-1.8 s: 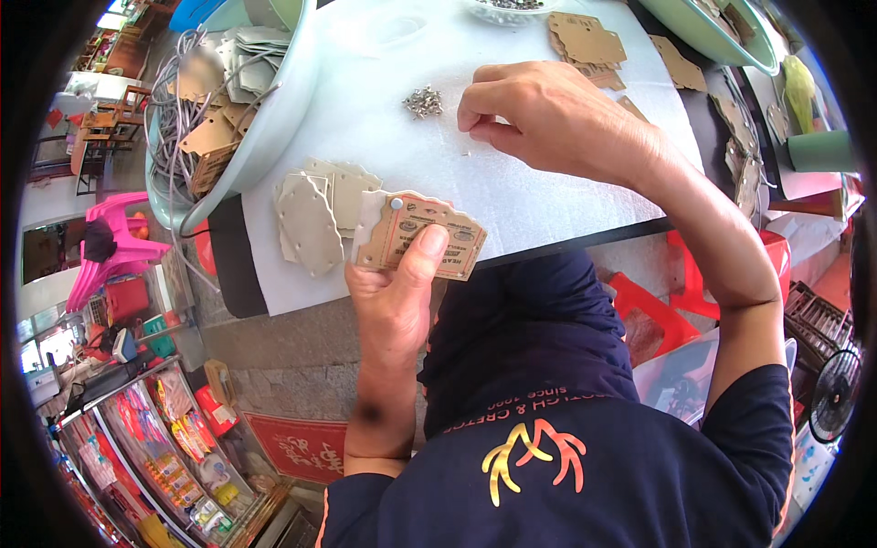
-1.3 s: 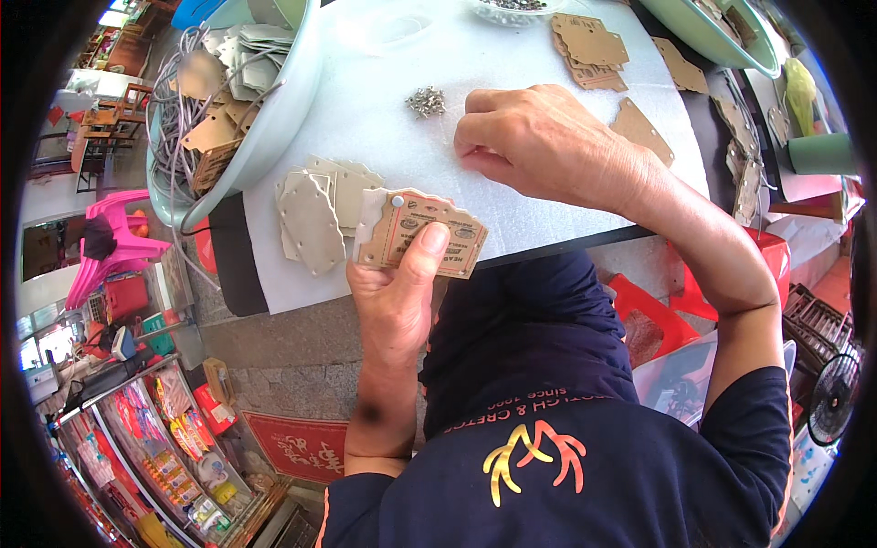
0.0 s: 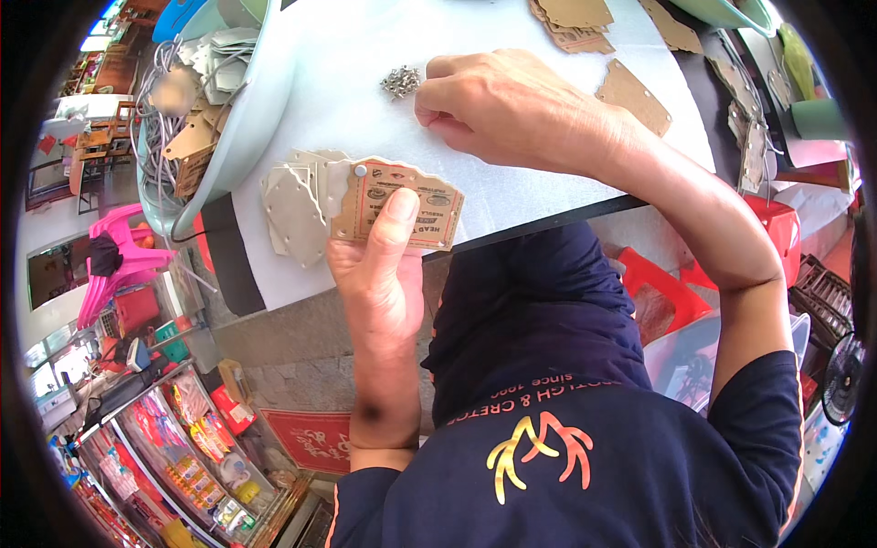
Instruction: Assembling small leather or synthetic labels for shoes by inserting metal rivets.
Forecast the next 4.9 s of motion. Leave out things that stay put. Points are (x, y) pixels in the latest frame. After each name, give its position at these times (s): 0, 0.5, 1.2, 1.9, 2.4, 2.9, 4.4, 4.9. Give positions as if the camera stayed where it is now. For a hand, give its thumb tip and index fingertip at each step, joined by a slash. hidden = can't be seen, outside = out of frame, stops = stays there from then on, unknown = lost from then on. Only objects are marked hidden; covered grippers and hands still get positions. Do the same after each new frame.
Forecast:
small silver rivet post: hidden hidden hidden hidden hidden hidden (413, 140) (420, 167)
left hand: (400, 205)/(375, 160) (403, 201)/(379, 159) (407, 215)/(388, 168) (403, 217)/(381, 169) (403, 215)/(380, 170) (398, 213)/(378, 168) (404, 204)/(390, 164) (421, 208)/(403, 168)
right hand: (451, 116)/(455, 111) (443, 115)/(446, 109) (430, 125)/(441, 117) (438, 122)/(451, 114) (447, 118)/(454, 113) (450, 127)/(456, 122) (433, 132)/(436, 123) (438, 178)/(445, 187)

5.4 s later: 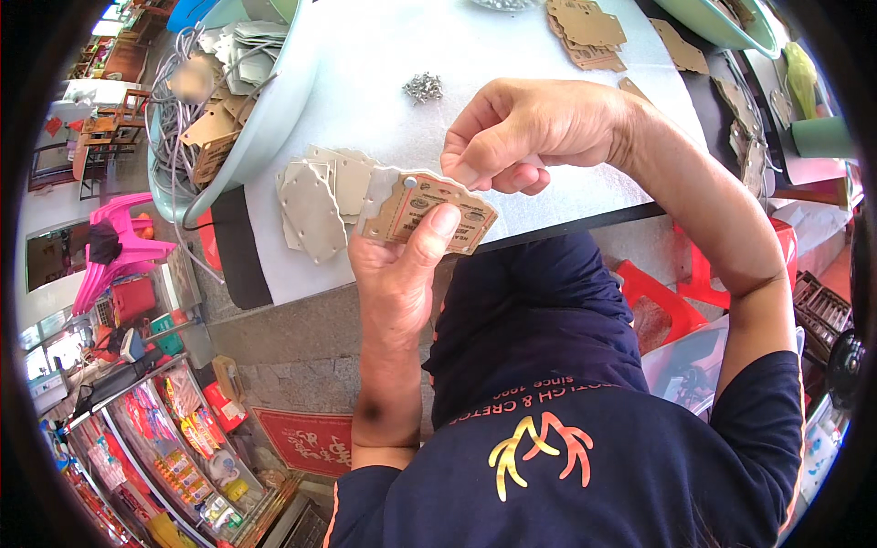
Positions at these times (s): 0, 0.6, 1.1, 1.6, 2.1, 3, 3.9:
brown printed label with grey backing: (429, 210) (422, 204) (417, 201) (411, 208) (412, 207) (416, 202) (421, 198)
left hand: (445, 213)/(430, 174) (438, 206)/(426, 171) (432, 203)/(415, 166) (425, 206)/(409, 164) (423, 210)/(408, 171) (429, 205)/(411, 166) (437, 199)/(419, 160)
right hand: (459, 178)/(463, 191) (467, 190)/(457, 190) (460, 183)/(446, 179) (475, 192)/(474, 190) (499, 85)/(496, 77) (532, 86)/(529, 77) (503, 129)/(491, 138)

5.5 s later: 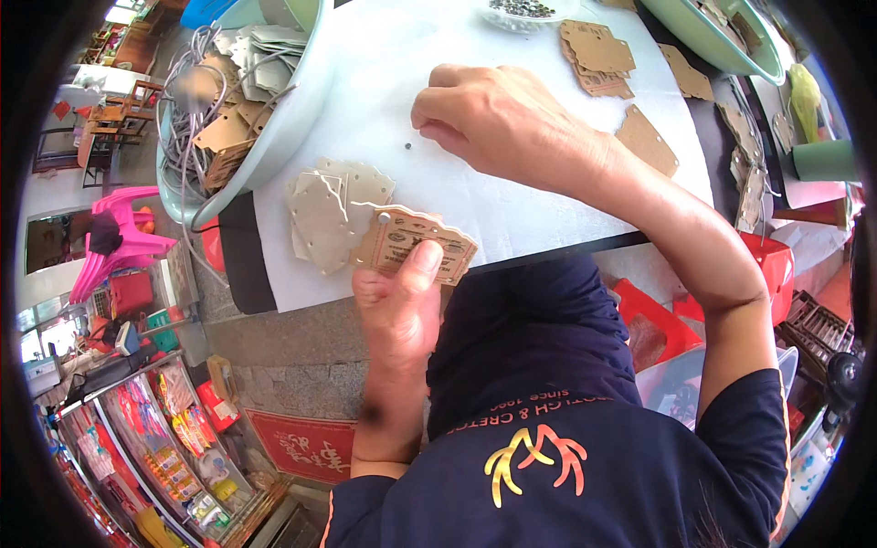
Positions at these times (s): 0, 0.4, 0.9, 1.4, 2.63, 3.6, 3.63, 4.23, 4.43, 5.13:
brown printed label with grey backing: (415, 242) (423, 245) (421, 240) (421, 238) (431, 213) (439, 210) stops
silver rivet cap: (407, 145) (407, 145) (407, 145) (407, 145) (472, 197) (482, 193) (482, 193) hidden hidden hidden
left hand: (423, 250)/(411, 212) (447, 258)/(430, 217) (445, 252)/(428, 210) (434, 252)/(420, 206) (459, 216)/(449, 184) (473, 214)/(468, 181) (474, 214)/(468, 181) (478, 215)/(471, 185) (482, 218)/(473, 184) (488, 222)/(477, 185)
right hand: (439, 125)/(443, 121) (415, 128)/(422, 122) (437, 137)/(444, 129) (495, 132)/(493, 123) (495, 207)/(495, 197) (501, 202)/(507, 195) (501, 202)/(507, 194) (495, 202)/(489, 180) (504, 203)/(497, 186) (500, 212)/(505, 194)

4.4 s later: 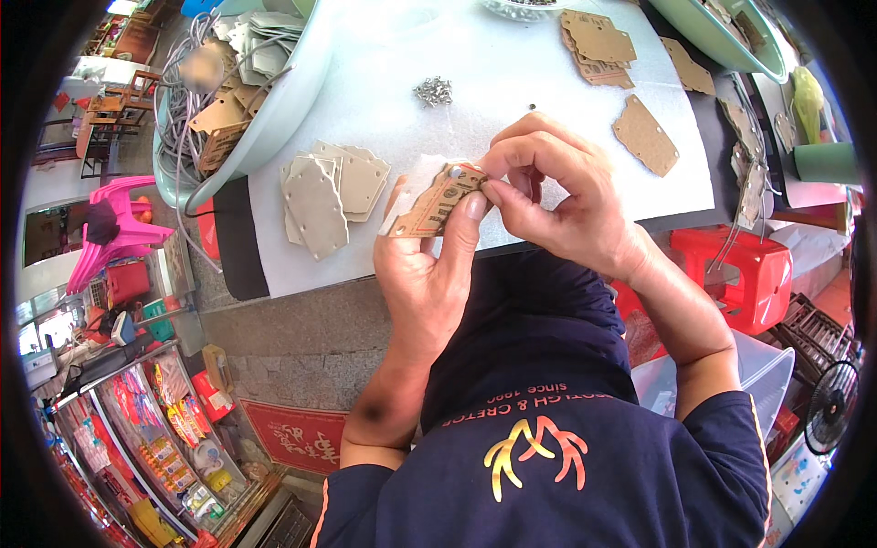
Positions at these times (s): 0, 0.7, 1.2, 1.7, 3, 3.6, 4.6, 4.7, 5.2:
brown printed label with grey backing: (433, 197) (439, 194) (422, 196) (406, 191) (415, 198) (411, 197) (409, 193) (407, 190) (403, 185)
silver rivet cap: hidden hidden (456, 170) (435, 168) (450, 182) (440, 177) (439, 173) (435, 169) (425, 158)
left hand: (476, 202)/(468, 168) (482, 206)/(472, 168) (431, 192)/(434, 157) (443, 210)/(428, 166) (457, 224)/(438, 175) (447, 216)/(419, 165) (449, 215)/(429, 166) (438, 208)/(416, 160) (434, 202)/(426, 165)
right hand: (500, 187)/(492, 170) (495, 196)/(501, 179) (489, 196)/(489, 206) (472, 183)/(475, 203) (499, 102)/(506, 96) (498, 110)/(506, 105) (484, 112)/(488, 102) (481, 112)/(490, 103) (489, 158)/(491, 152)

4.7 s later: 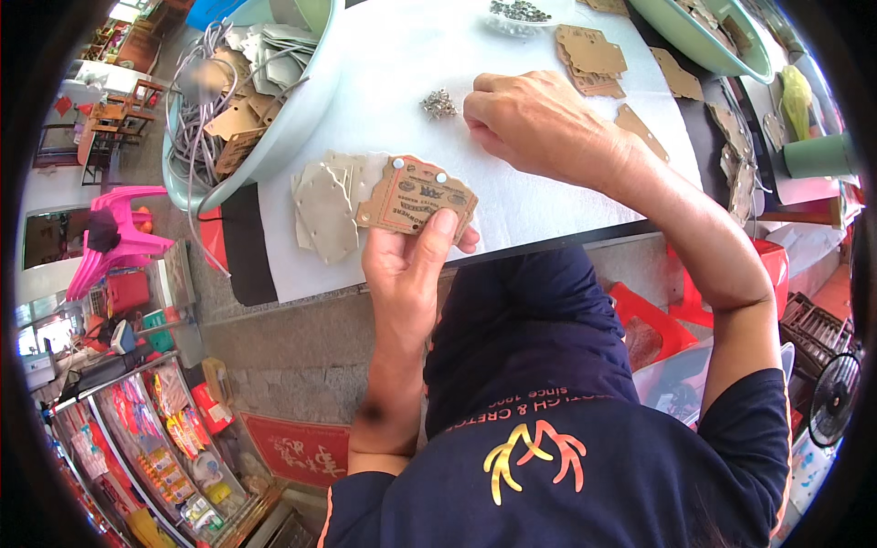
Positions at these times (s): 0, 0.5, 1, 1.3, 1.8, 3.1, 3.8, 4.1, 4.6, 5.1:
brown printed label with grey backing: (415, 196) (413, 191) (408, 172) (407, 169) (401, 169) (404, 168) (410, 163) (418, 165) (412, 165) (405, 167)
silver rivet cap: (441, 177) (433, 167) (429, 152) (426, 150) (418, 149) (420, 148) (426, 141) (433, 139) (427, 141) (426, 143)
left hand: (445, 213)/(423, 168) (441, 206)/(433, 172) (440, 181)/(425, 138) (435, 174)/(427, 140) (428, 182)/(427, 147) (431, 182)/(428, 141) (430, 185)/(413, 133) (436, 188)/(429, 141) (431, 182)/(419, 137) (435, 185)/(410, 136)
right hand: (482, 124)/(490, 116) (491, 167)/(493, 160) (490, 168)/(488, 159) (477, 160)/(485, 151) (484, 155)/(464, 134) (492, 151)/(482, 153) (481, 169)/(467, 178) (487, 170)/(473, 184) (483, 174)/(467, 177) (484, 178)/(467, 179)

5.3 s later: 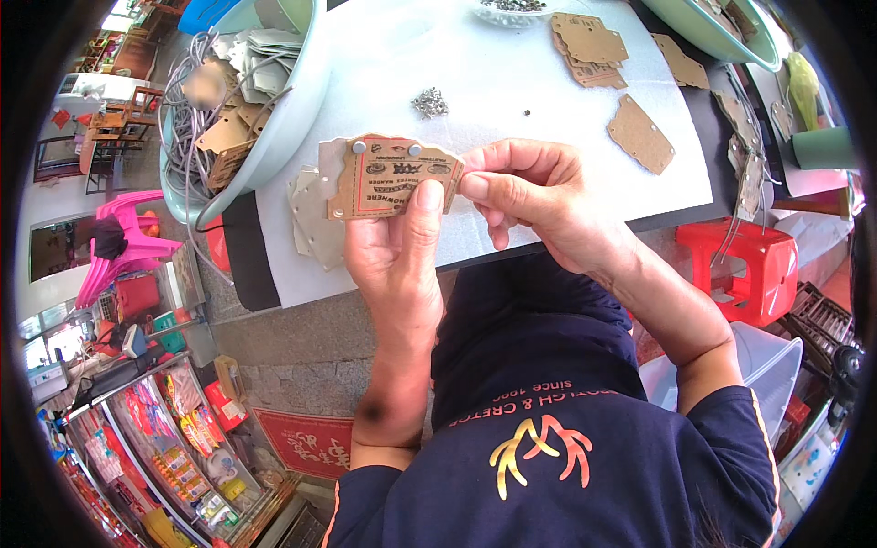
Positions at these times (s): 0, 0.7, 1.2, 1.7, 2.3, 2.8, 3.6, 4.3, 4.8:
brown printed label with grey backing: (392, 178) (401, 176) (406, 186) (414, 178) (408, 168) (413, 172) (422, 178) stops
silver rivet cap: (415, 151) (422, 151) (433, 163) (440, 160) (433, 148) (438, 148) (453, 153) (452, 153) (460, 161)
dark metal rivet cap: (528, 112) (528, 112) (528, 112) (528, 112) (495, 149) (465, 185) (471, 183) hidden hidden
left hand: (429, 193)/(395, 141) (430, 192)/(400, 141) (439, 195)/(413, 154) (446, 193)/(420, 149) (439, 183)/(421, 147) (443, 182)/(424, 145) (457, 191)/(441, 160) (453, 190)/(431, 154) (456, 194)/(440, 159)
right hand: (473, 181)/(456, 179) (470, 179)/(451, 183) (481, 184)/(478, 190) (555, 115)/(549, 104) (517, 128)/(521, 121) (485, 191)/(488, 178) (486, 189)/(497, 180) (483, 188)/(481, 161) (487, 190)/(492, 169)

